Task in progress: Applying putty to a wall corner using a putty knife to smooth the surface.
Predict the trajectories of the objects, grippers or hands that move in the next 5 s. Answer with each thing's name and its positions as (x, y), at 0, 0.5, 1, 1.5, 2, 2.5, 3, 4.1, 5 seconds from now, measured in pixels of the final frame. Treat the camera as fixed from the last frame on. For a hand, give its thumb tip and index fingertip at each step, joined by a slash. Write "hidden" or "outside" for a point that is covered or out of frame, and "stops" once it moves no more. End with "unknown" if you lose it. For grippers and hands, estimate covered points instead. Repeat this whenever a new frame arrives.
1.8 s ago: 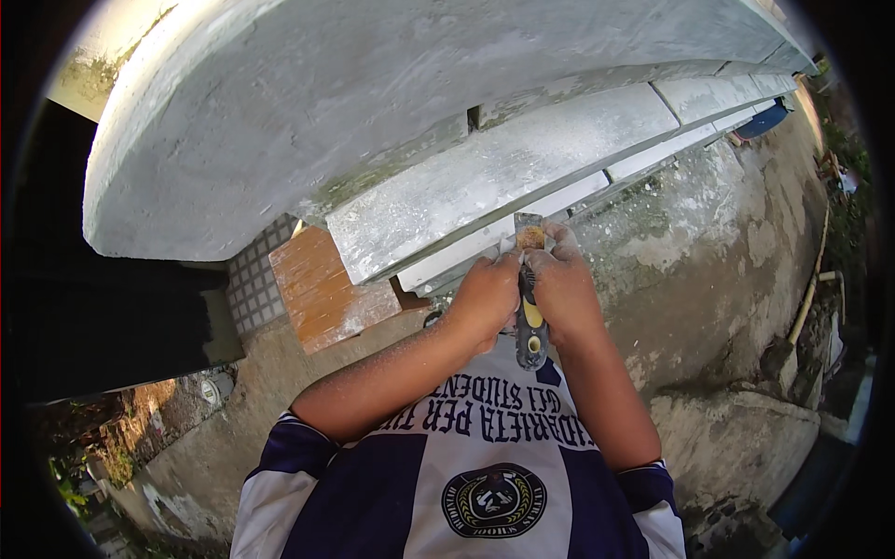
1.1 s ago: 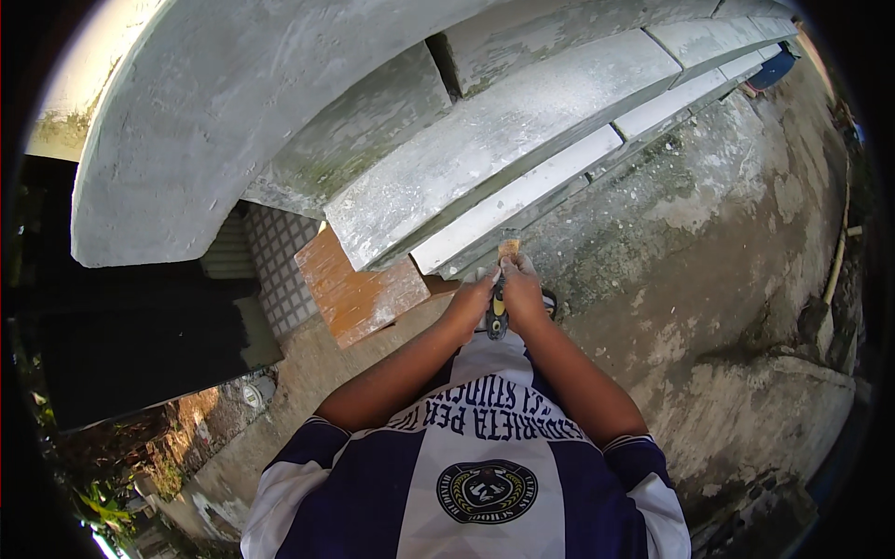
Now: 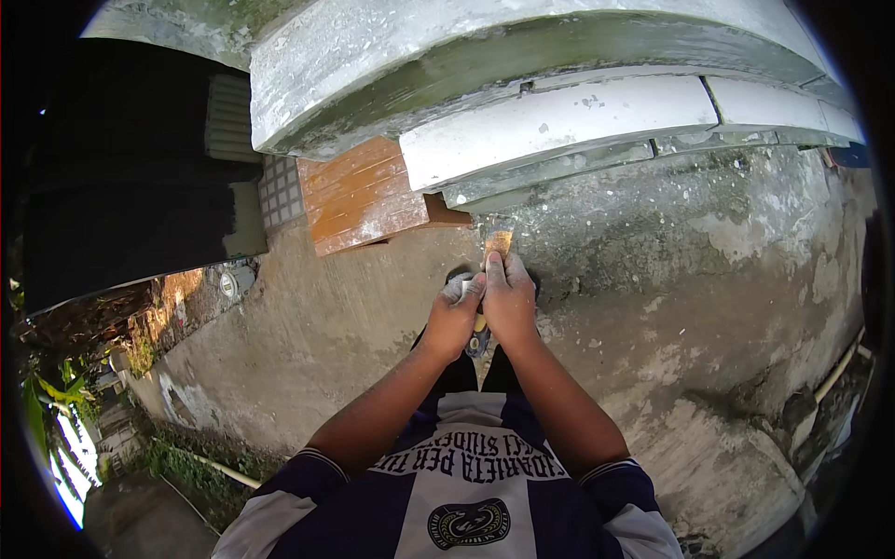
putty knife with gray and yellow handle: (488, 293) (457, 263) (453, 253) (457, 243) (467, 228) (465, 238) (471, 224) (470, 221) (452, 249)
left hand: (479, 281)/(488, 285) (450, 256)/(457, 264) (441, 235)/(448, 235) (443, 217)/(450, 221) (446, 209)/(455, 217) (445, 212)/(455, 217) (450, 205)/(459, 208) (444, 201)/(453, 209) (450, 253)/(446, 236)
right hand: (494, 257)/(490, 267) (455, 218)/(454, 240) (454, 207)/(455, 226) (452, 194)/(447, 211) (454, 186)/(454, 203) (453, 190)/(455, 204) (456, 181)/(467, 195) (454, 177)/(476, 189) (446, 212)/(442, 223)

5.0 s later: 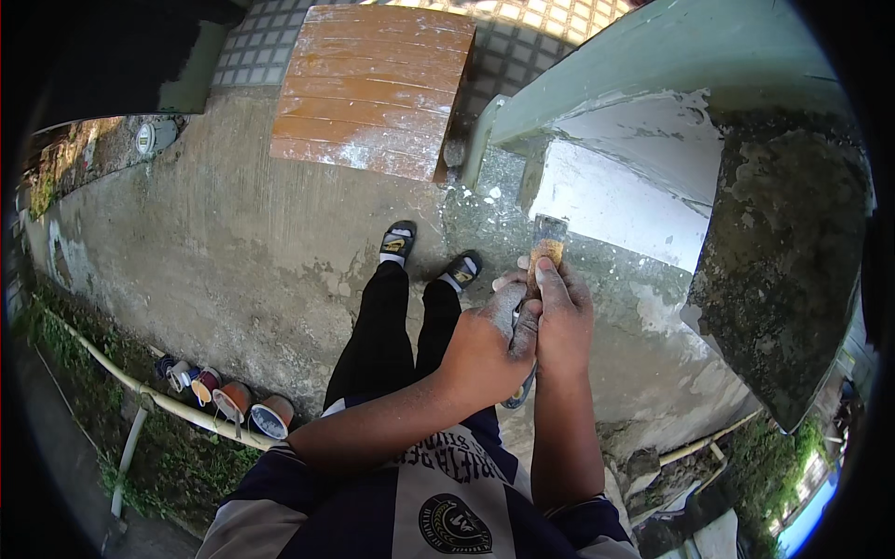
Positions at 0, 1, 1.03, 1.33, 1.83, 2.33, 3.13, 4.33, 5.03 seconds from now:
putty knife with gray and yellow handle: (534, 310) (549, 279) (550, 277) (552, 266) (545, 309) (550, 305) (550, 283) (539, 294) (540, 284)
left hand: (535, 318)/(533, 291) (546, 266)/(547, 258) (547, 266)/(545, 257) (550, 252)/(549, 242) (546, 298)/(543, 290) (553, 298)/(550, 285) (546, 278)/(547, 263) (529, 289)/(534, 279) (535, 276)/(536, 266)
right hand: (545, 262)/(522, 261) (561, 225)/(533, 228) (560, 224)/(533, 227) (563, 212)/(537, 214) (564, 253)/(529, 252) (561, 249)/(537, 251) (560, 226)/(533, 232) (545, 235)/(524, 238) (546, 224)/(524, 228)

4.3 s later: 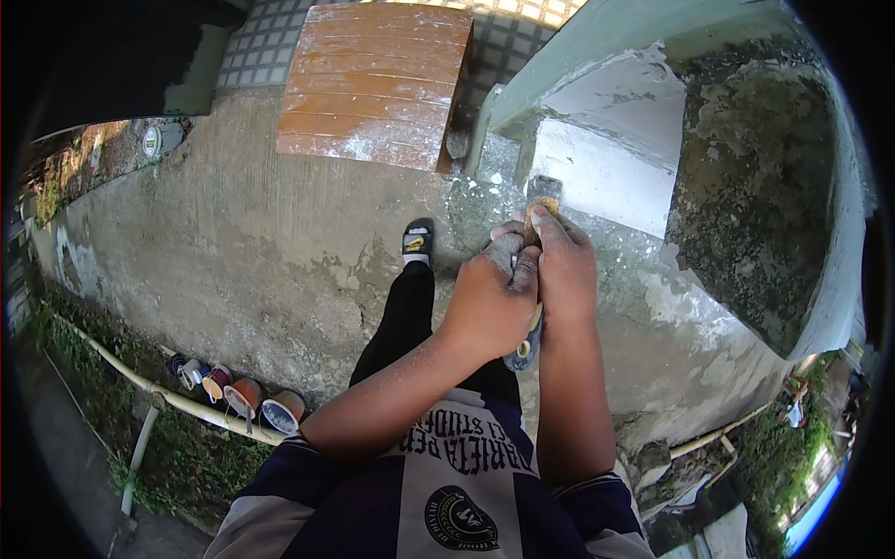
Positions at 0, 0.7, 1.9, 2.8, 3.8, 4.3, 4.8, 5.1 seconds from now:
putty knife with gray and yellow handle: (536, 271) (536, 261) (538, 271) (551, 241) (552, 230) (549, 232) (554, 288) (557, 269)
left hand: (525, 265)/(530, 256) (530, 253)/(532, 244) (535, 253)/(536, 238) (544, 231)/(540, 225) (540, 215)/(535, 222) (546, 219)/(538, 224) (554, 284)/(548, 290) (555, 275)/(553, 280)
right hand: (539, 214)/(519, 218) (539, 202)/(518, 207) (545, 198)/(526, 208) (548, 177)/(531, 193) (550, 159)/(540, 180) (556, 180)/(539, 187) (560, 239)/(539, 241) (558, 225)/(542, 228)

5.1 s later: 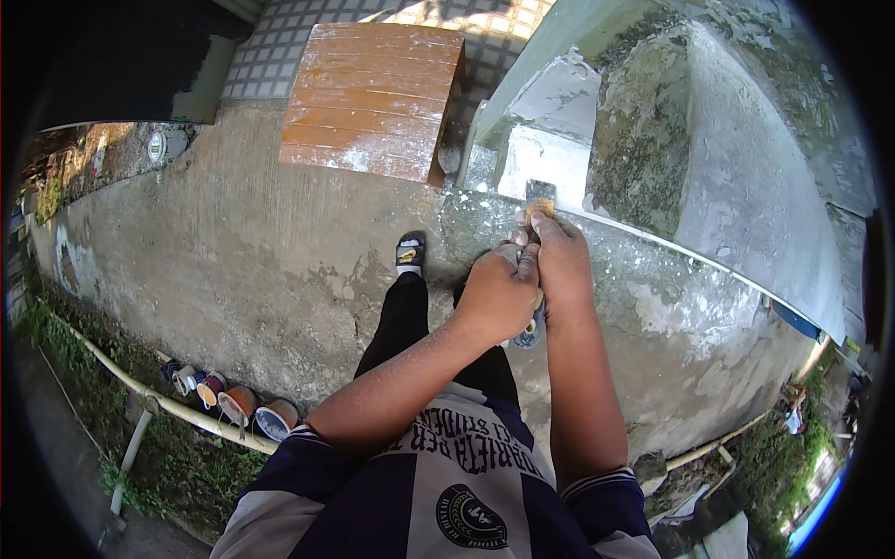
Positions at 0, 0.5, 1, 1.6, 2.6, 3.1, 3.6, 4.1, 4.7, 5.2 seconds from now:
putty knife with gray and yellow handle: (536, 261) (533, 272) (541, 245) (531, 260) (535, 238) (536, 245) (537, 281) (528, 273) (538, 237) (532, 224)
left hand: (532, 265)/(532, 272) (532, 263)/(529, 267) (537, 236)/(532, 247) (531, 246)/(527, 253) (532, 233)/(524, 251) (536, 231)/(521, 258) (531, 276)/(531, 277) (525, 257)/(521, 269) (528, 227)/(521, 249) (530, 216)/(517, 235)
right hand: (536, 222)/(522, 226) (540, 220)/(522, 225) (545, 197)/(525, 205) (532, 203)/(517, 210) (533, 194)/(522, 205) (533, 190)/(525, 191) (537, 233)/(525, 238) (527, 212)/(515, 217) (535, 180)/(520, 195) (533, 168)/(518, 181)

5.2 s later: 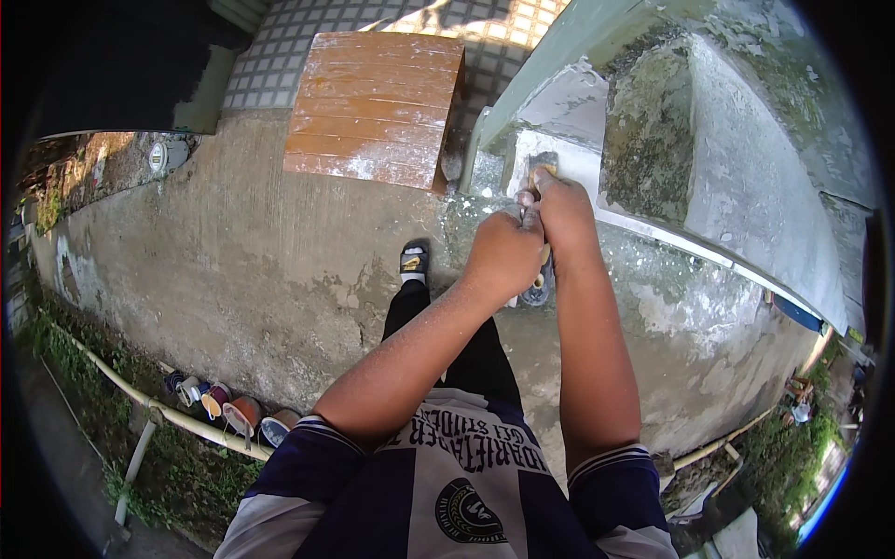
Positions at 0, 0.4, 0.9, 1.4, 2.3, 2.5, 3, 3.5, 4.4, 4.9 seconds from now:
putty knife with gray and yellow handle: (540, 228) (543, 230) (530, 257) (528, 267) (537, 270) (547, 234) (541, 243) (540, 259) (538, 271) (542, 260)
left hand: (538, 220)/(525, 239) (537, 227)/(531, 247) (528, 250)/(522, 259) (529, 252)/(523, 268) (534, 258)/(526, 286) (544, 225)/(535, 251) (540, 237)/(526, 258) (542, 245)/(532, 263) (535, 266)/(531, 280) (536, 258)/(531, 270)
right hand: (539, 174)/(525, 186) (540, 177)/(524, 191) (524, 198)/(513, 207) (527, 210)/(515, 221) (536, 210)/(522, 220) (543, 187)/(527, 199) (539, 198)/(525, 207) (540, 200)/(525, 213) (539, 216)/(521, 230) (542, 210)/(525, 225)

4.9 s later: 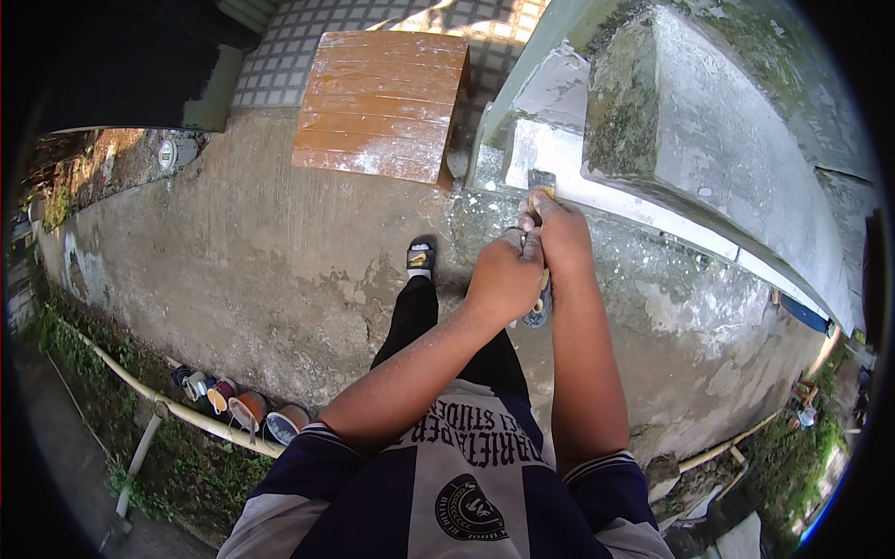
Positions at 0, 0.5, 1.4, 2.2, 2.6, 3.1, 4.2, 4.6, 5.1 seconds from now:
putty knife with gray and yellow handle: (540, 247) (527, 248) (520, 251) (520, 266) (521, 255) (514, 268) (513, 252) (515, 233) (517, 235)
left hand: (534, 244)/(529, 258) (523, 249)/(520, 260) (517, 243)/(510, 273) (515, 246)/(509, 271) (514, 248)/(512, 273) (508, 261)/(509, 274) (504, 241)/(506, 260) (508, 230)/(504, 251) (512, 230)/(505, 249)
right hand: (540, 199)/(523, 214) (528, 201)/(513, 216) (522, 200)/(507, 215) (522, 203)/(507, 217) (521, 203)/(506, 218) (517, 211)/(501, 227) (513, 195)/(500, 209) (517, 186)/(502, 200) (518, 185)/(504, 200)

